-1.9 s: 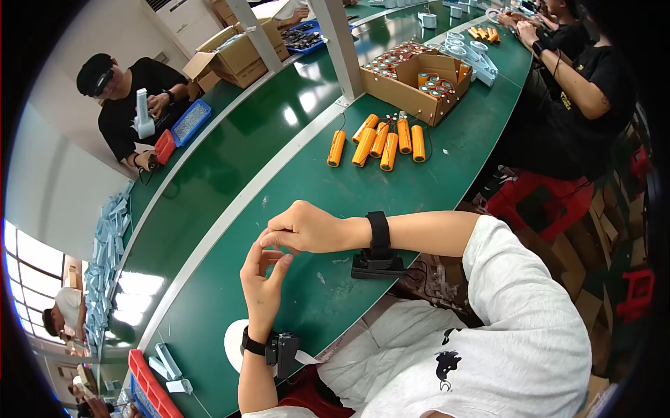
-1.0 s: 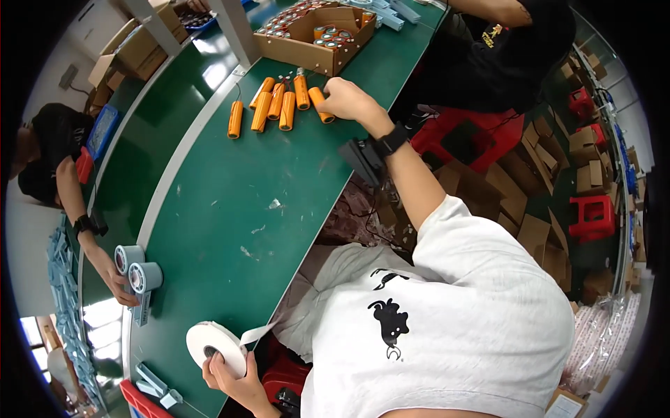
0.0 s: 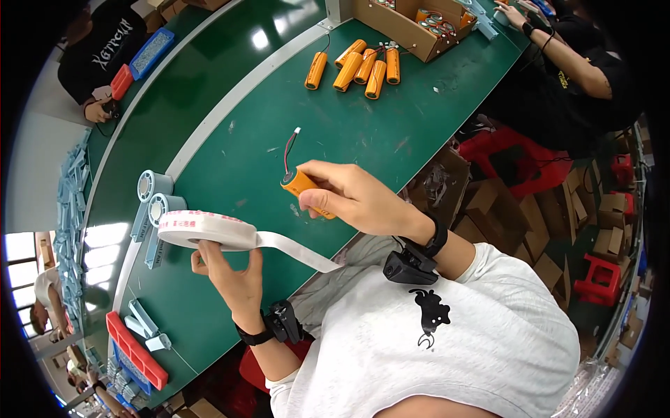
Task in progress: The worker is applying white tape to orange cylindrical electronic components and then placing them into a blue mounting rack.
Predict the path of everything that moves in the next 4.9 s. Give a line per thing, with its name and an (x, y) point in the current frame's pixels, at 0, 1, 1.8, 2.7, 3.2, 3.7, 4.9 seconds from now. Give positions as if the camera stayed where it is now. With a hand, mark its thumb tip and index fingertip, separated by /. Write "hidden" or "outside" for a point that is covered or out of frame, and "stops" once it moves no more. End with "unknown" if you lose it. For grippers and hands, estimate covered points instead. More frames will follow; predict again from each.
white tape roll: (206, 230) (229, 230) (238, 321) stops
orange cylindrical battery: (308, 194) (248, 178) (170, 260) (235, 218) (214, 257) (215, 255) (225, 235)
light blue handheld fan housing: (163, 219) (163, 219) (176, 235) (228, 219) (220, 226) (212, 237) (204, 236)
left hand: (250, 247)/(212, 226) (281, 248)/(240, 231) (165, 252)/(163, 207) (217, 232)/(215, 215) (216, 229)/(218, 222) (212, 222)/(207, 218) (212, 256)/(180, 213)
right hand: (296, 210)/(292, 195) (246, 152)/(243, 153) (185, 244)/(195, 251) (263, 176)/(243, 147) (249, 226)/(242, 200) (245, 221)/(232, 208) (264, 228)/(254, 207)

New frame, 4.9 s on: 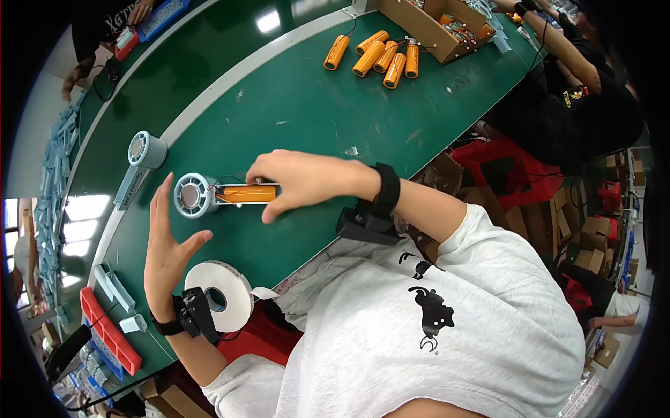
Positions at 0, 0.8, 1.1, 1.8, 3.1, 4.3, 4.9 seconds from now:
white tape roll: (219, 296) (210, 283) (202, 183) (186, 191) (174, 279) (169, 286) (169, 286)
orange cylindrical battery: (249, 193) (280, 1) (280, 1) (280, 1) (280, 1) hidden hidden
orange cylindrical battery: (336, 52) (324, 58) (320, 60) (321, 164) (124, 130) (272, 186) (259, 194)
light blue handheld fan housing: (218, 194) outside outside outside outside hidden hidden
light blue handheld fan housing: (141, 162) (141, 162) (141, 162) (141, 162) (131, 182) (235, 194) (236, 197)
left hand: (206, 230)/(176, 178) (237, 300)/(211, 288) (240, 215)/(197, 185) (223, 214)/(184, 193) (199, 285)/(181, 278) (224, 213)/(224, 199) (223, 209)/(226, 204)
right hand: (265, 204)/(256, 182) (289, 38)/(295, 37) (316, 73)/(322, 41) (300, 174)/(294, 168) (122, 142)/(125, 133) (273, 183)/(261, 160) (269, 194)/(266, 178)

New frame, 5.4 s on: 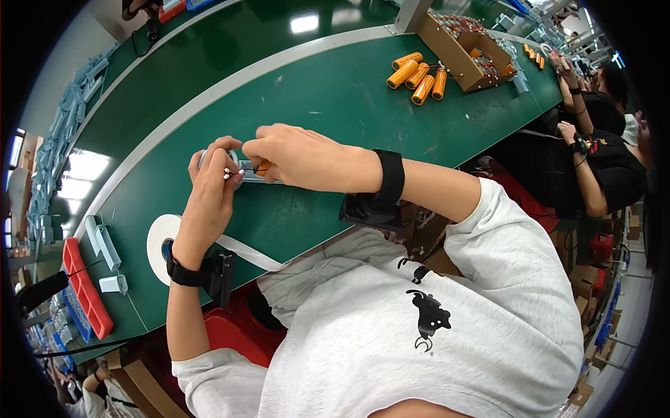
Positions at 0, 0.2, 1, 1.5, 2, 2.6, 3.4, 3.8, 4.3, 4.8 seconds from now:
white tape roll: (166, 248) (166, 248) (166, 248) (166, 248) (166, 248) (177, 244) (223, 153) (235, 138) (203, 144) (223, 146)
orange cylindrical battery: (266, 169) (282, 176) (274, 181) (280, 177) (278, 178) (292, 110) (321, 10) stops
orange cylindrical battery: (402, 73) (402, 73) (402, 73) (402, 73) (402, 73) (402, 73) (378, 104) (348, 134) (342, 158) (294, 122)
light blue handheld fan housing: (244, 169) (246, 170) (255, 177) (273, 178) (272, 186) (261, 5) (308, 4) stops
left hand: (230, 178)/(233, 172) (232, 182)/(231, 176) (251, 181)/(249, 172) (263, 178)/(260, 170) (254, 171)/(252, 157) (209, 258)/(165, 242) (247, 192)/(227, 159) (265, 179)/(244, 145) (247, 172)/(214, 147) (262, 182)/(237, 152)
right hand: (268, 174)/(265, 162) (267, 174)/(259, 164) (280, 184)/(262, 173) (284, 183)/(275, 172) (278, 187)/(265, 170) (251, 24)/(257, 23) (388, 111)/(385, 102) (333, 157)/(332, 136) (317, 171)/(313, 163) (284, 128)/(284, 121)

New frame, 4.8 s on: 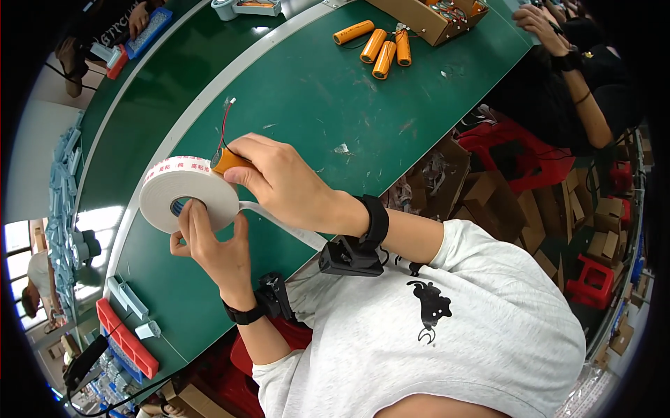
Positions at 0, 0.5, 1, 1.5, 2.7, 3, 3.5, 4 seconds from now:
white tape roll: (188, 195) (210, 194) (193, 259) (186, 255) stops
orange cylindrical battery: (230, 162) (238, 143) (304, 92) (402, 152) (327, 121) (343, 150) (339, 167) (285, 114)
light blue handheld fan housing: hidden (257, 85) (263, 87) (286, 128) (299, 122) (303, 137) (301, 149) (247, 113)
left hand: (238, 213)/(202, 196) (252, 202)/(220, 197) (196, 259)/(183, 254) (273, 143)/(293, 119) (280, 140)/(295, 101) (291, 154)/(305, 133) (293, 164)/(293, 130) (210, 131)/(210, 82)
right hand: (227, 168)/(229, 157) (227, 122)/(221, 125) (289, 115)/(291, 104) (368, 158)/(359, 138) (309, 141)/(313, 127) (325, 155)/(324, 142) (324, 162)/(307, 147) (374, 81)/(355, 65)

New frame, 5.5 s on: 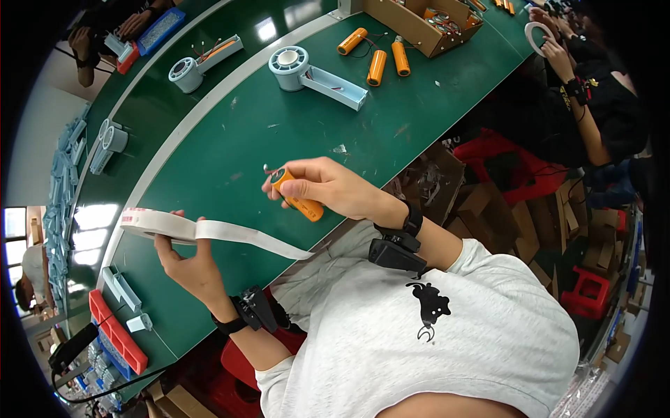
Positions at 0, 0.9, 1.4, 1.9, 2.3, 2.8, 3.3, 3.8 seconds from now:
white tape roll: (160, 226) (197, 220) (207, 240) (165, 276) stops
orange cylindrical battery: (297, 195) (262, 171) (315, 70) (312, 221) (349, 231) (302, 212) (282, 189) (209, 128)
light blue handheld fan housing: (310, 77) (310, 77) (278, 78) (284, 143) (278, 157) (273, 166) (267, 169) (193, 110)
left hand: (205, 222)/(172, 216) (245, 222)/(208, 218) (242, 245)/(212, 242) (250, 195)/(266, 170) (264, 178)/(271, 165) (261, 173)/(263, 163) (253, 185)/(261, 155) (169, 138)/(148, 85)
right hand: (276, 195)/(274, 196) (243, 166)/(241, 155) (303, 66)/(300, 61) (323, 225)/(318, 207) (348, 203)/(335, 190) (310, 196)/(294, 179) (289, 183)/(271, 172) (229, 127)/(209, 116)

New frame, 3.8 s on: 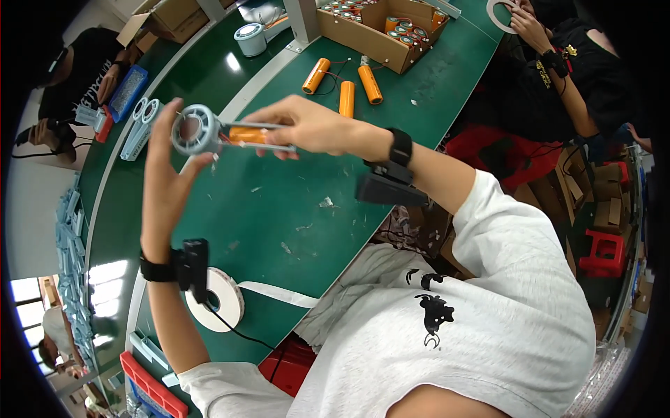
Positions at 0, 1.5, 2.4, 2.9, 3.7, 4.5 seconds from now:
white tape roll: (215, 300) (211, 315) (210, 324) (205, 324) (205, 356) (195, 353)
orange cylindrical battery: (249, 136) (219, 89) hidden hidden hidden hidden
orange cylindrical battery: (347, 98) (298, 264) (236, 298) (230, 274) (276, 315) (255, 245)
light blue handheld fan housing: (220, 133) (203, 91) hidden hidden hidden hidden
light blue handheld fan housing: (146, 123) (146, 123) (146, 123) (146, 123) (231, 264) (243, 255)
left hand: (201, 162)/(174, 112) (244, 319)/(209, 316) (249, 308)/(217, 323) (245, 306)/(210, 316) (214, 343)/(182, 333) (246, 260)/(241, 251)
right hand: (262, 139)/(238, 135) (285, 261)/(269, 259) (224, 291)/(226, 281) (215, 254)/(213, 250) (298, 304)/(289, 298) (265, 244)/(248, 233)

